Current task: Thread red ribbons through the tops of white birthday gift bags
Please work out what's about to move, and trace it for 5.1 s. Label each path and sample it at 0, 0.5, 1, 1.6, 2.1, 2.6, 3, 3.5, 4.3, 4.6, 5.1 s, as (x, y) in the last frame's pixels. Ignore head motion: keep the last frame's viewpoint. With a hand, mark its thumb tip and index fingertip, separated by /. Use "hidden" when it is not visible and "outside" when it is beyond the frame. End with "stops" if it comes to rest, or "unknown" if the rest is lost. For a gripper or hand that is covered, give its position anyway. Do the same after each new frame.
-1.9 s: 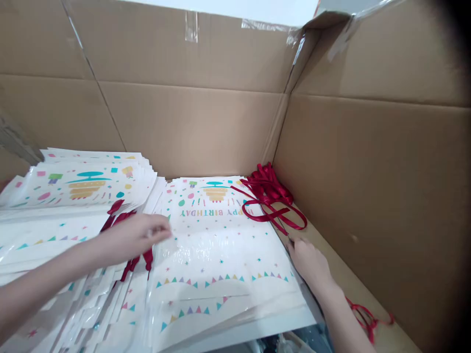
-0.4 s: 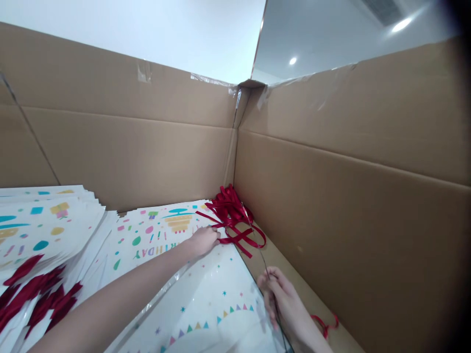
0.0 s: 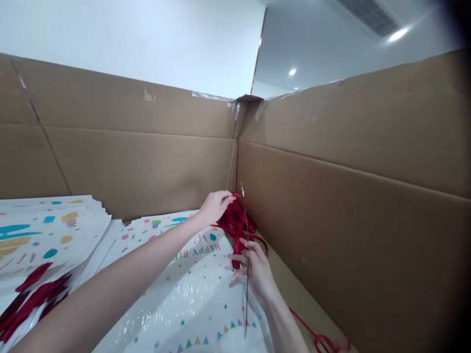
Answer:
thin metal threading rod: (247, 259) (234, 235) (217, 205) (137, 240) (207, 214) (175, 217) (192, 212) (189, 212) (208, 222) (211, 224) (214, 225)
red satin ribbon: (237, 230) (203, 168) (162, 273) (124, 246) (156, 260) (150, 264) (144, 269) (152, 262) (156, 252) stops
red satin ribbon: (258, 245) (240, 284) (222, 252) (222, 252) (222, 252) (222, 252) (222, 252) (222, 252) (222, 252) hidden hidden
left hand: (235, 196)/(236, 202) (165, 98)/(170, 106) (154, 197)/(155, 195) (77, 197)/(75, 201) (167, 222)/(172, 225) (171, 221)/(176, 224) (149, 214)/(154, 217) (181, 233)/(184, 220) (167, 213)/(167, 224) (170, 215)/(172, 226) (170, 215)/(168, 232)
right hand: (244, 246)/(245, 246) (232, 224)/(235, 222) (214, 208)/(217, 208) (152, 259)/(152, 262) (204, 214)/(204, 222) (175, 229)/(176, 224) (187, 223)/(193, 220) (183, 221)/(190, 220) (192, 216)/(185, 215) (187, 219)/(181, 220) (188, 219)/(183, 220)

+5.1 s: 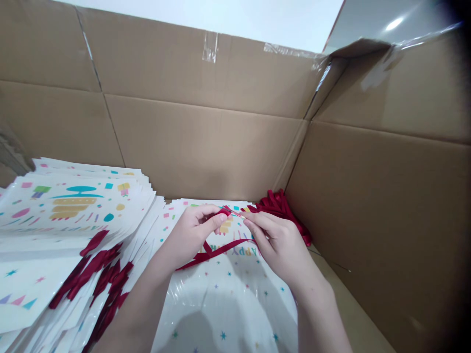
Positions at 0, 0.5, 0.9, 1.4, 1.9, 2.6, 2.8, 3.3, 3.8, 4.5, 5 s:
thin metal threading rod: (288, 240) (294, 244) (294, 249) (302, 252) (303, 253) (156, 104) (188, 154) (185, 161) (188, 168) (193, 174) (190, 175)
red satin ribbon: (206, 257) (206, 256) (207, 256) (208, 256) (207, 256) (177, 267) (156, 264) (154, 269) (160, 269) (173, 263) (175, 269)
red satin ribbon: hidden hidden hidden hidden hidden (290, 285) (294, 291) (299, 298) (303, 292) (293, 272) (295, 294)
left hand: (227, 213)/(222, 232) (223, 211)/(220, 234) (226, 210)/(225, 222) (228, 216)/(232, 211) (224, 216)/(223, 224) (103, 173)/(102, 182) (107, 172)/(109, 181) (114, 172)/(116, 179) (129, 173)/(129, 179) (141, 175)/(141, 180) (139, 175)/(139, 180)
right hand: (248, 222)/(237, 219) (247, 223)/(238, 224) (245, 222)/(243, 229) (244, 226)/(244, 236) (247, 226)/(243, 231) (274, 225)/(269, 229) (266, 253)/(266, 253) (253, 245)/(251, 250) (259, 243)/(258, 237) (241, 253)/(234, 253) (280, 259)/(279, 264)

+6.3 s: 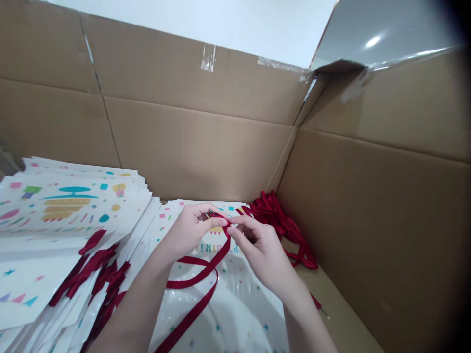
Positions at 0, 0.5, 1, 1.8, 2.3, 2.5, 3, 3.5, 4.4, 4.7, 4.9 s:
thin metal threading rod: (269, 253) (342, 202) (408, 209) (352, 205) (340, 216) (380, 213) (313, 220) (297, 299) (294, 293) (285, 287) (291, 290)
red satin ribbon: (184, 283) (254, 290) (284, 306) (299, 320) (277, 340) (291, 344) outside (243, 336) (234, 317) (212, 321) (212, 323)
white birthday gift bag: (215, 278) (215, 278) (209, 277) (188, 236) (189, 244) (189, 243) (190, 241) (185, 231) (191, 231) stops
left hand: (226, 219)/(226, 222) (188, 223)/(180, 219) (176, 231)/(174, 214) (195, 239)/(197, 220) (213, 301)/(226, 272) (234, 318)/(231, 307) (212, 288)/(221, 277) (201, 268)/(208, 257) (217, 268)/(220, 260) (220, 266)/(222, 256) (216, 269)/(220, 258)
right hand: (232, 227)/(224, 228) (337, 207)/(329, 201) (405, 216)/(389, 208) (355, 210)/(341, 209) (344, 223)/(333, 218) (376, 220)/(365, 212) (315, 221)/(304, 221) (233, 268)/(229, 275) (240, 267)/(233, 271) stops

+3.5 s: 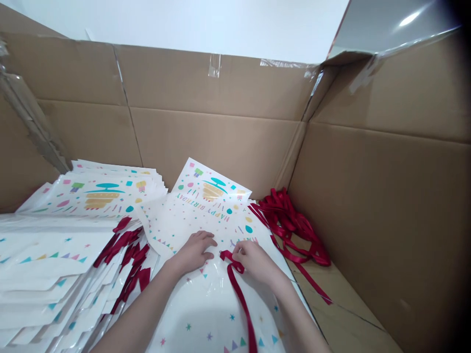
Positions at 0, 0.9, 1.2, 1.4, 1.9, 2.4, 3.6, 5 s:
thin metal threading rod: (302, 286) (298, 280) (289, 274) (296, 278) (294, 276) (288, 270) (283, 269) (285, 267)
red satin ribbon: (247, 314) (240, 298) (219, 299) (220, 301) (226, 304) (226, 321) (226, 334) (239, 332)
left hand: (211, 256)/(218, 247) (225, 255)/(228, 249) (228, 253)/(230, 245) (225, 257)/(228, 247) (222, 249)/(222, 251) (221, 253)/(222, 236) (223, 256)/(225, 248) (219, 248)/(226, 250)
right hand: (240, 255)/(236, 261) (247, 255)/(240, 258) (245, 251)/(237, 255) (246, 252)/(238, 256) (247, 251)/(239, 253) (242, 252)/(233, 251) (239, 256)/(230, 257) (242, 251)/(234, 249)

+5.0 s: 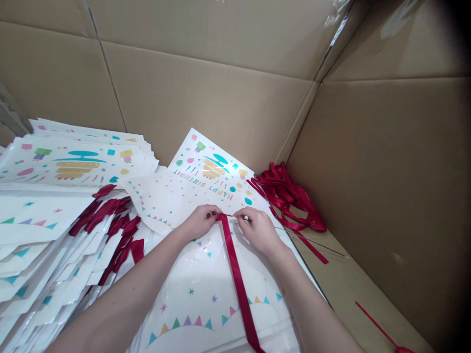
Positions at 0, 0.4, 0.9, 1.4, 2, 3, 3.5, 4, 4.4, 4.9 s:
thin metal threading rod: (287, 230) (288, 231) (288, 235) (290, 234) (293, 235) (291, 242) (338, 265) (334, 274) (337, 274) (323, 268)
red satin ribbon: (241, 292) (240, 292) (241, 291) (236, 290) (234, 291) (243, 283) (250, 292) (247, 289) stops
left hand: (217, 217)/(224, 219) (223, 219)/(225, 218) (222, 221)/(225, 212) (222, 215)/(226, 211) (226, 208)/(227, 212) (227, 215)/(228, 213) (217, 232)/(222, 223) (217, 226)/(220, 226) (219, 228)/(220, 226) (216, 225)/(217, 227)
right hand: (242, 218)/(233, 218) (240, 218)/(232, 218) (240, 217)/(232, 216) (240, 215)/(233, 215) (241, 214)/(234, 214) (231, 217)/(228, 211) (245, 231)/(241, 238) (238, 231)/(239, 239) stops

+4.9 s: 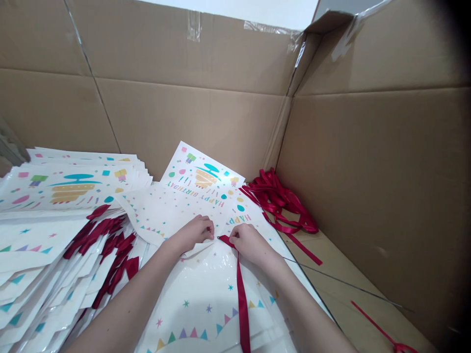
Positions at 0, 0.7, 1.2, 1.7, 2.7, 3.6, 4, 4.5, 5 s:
thin metal threading rod: (313, 270) (322, 275) (322, 278) (316, 277) (283, 265) (231, 244) (226, 243) (223, 242) (217, 239)
red satin ribbon: (242, 299) (242, 299) (241, 297) (242, 299) (236, 297) (223, 301) (226, 302) (225, 300) (232, 297)
left hand: (211, 236)/(212, 238) (213, 232)/(211, 239) (213, 231)/(212, 238) (216, 236)/(220, 234) (212, 241)/(216, 233) (212, 234)/(213, 222) stops
right hand: (232, 240)/(235, 248) (237, 240)/(238, 245) (235, 240)/(235, 246) (237, 235)/(230, 232) (240, 245)/(231, 240) (242, 250)/(240, 252) (241, 253)/(239, 255) (237, 247)/(237, 253) (233, 243)/(231, 248)

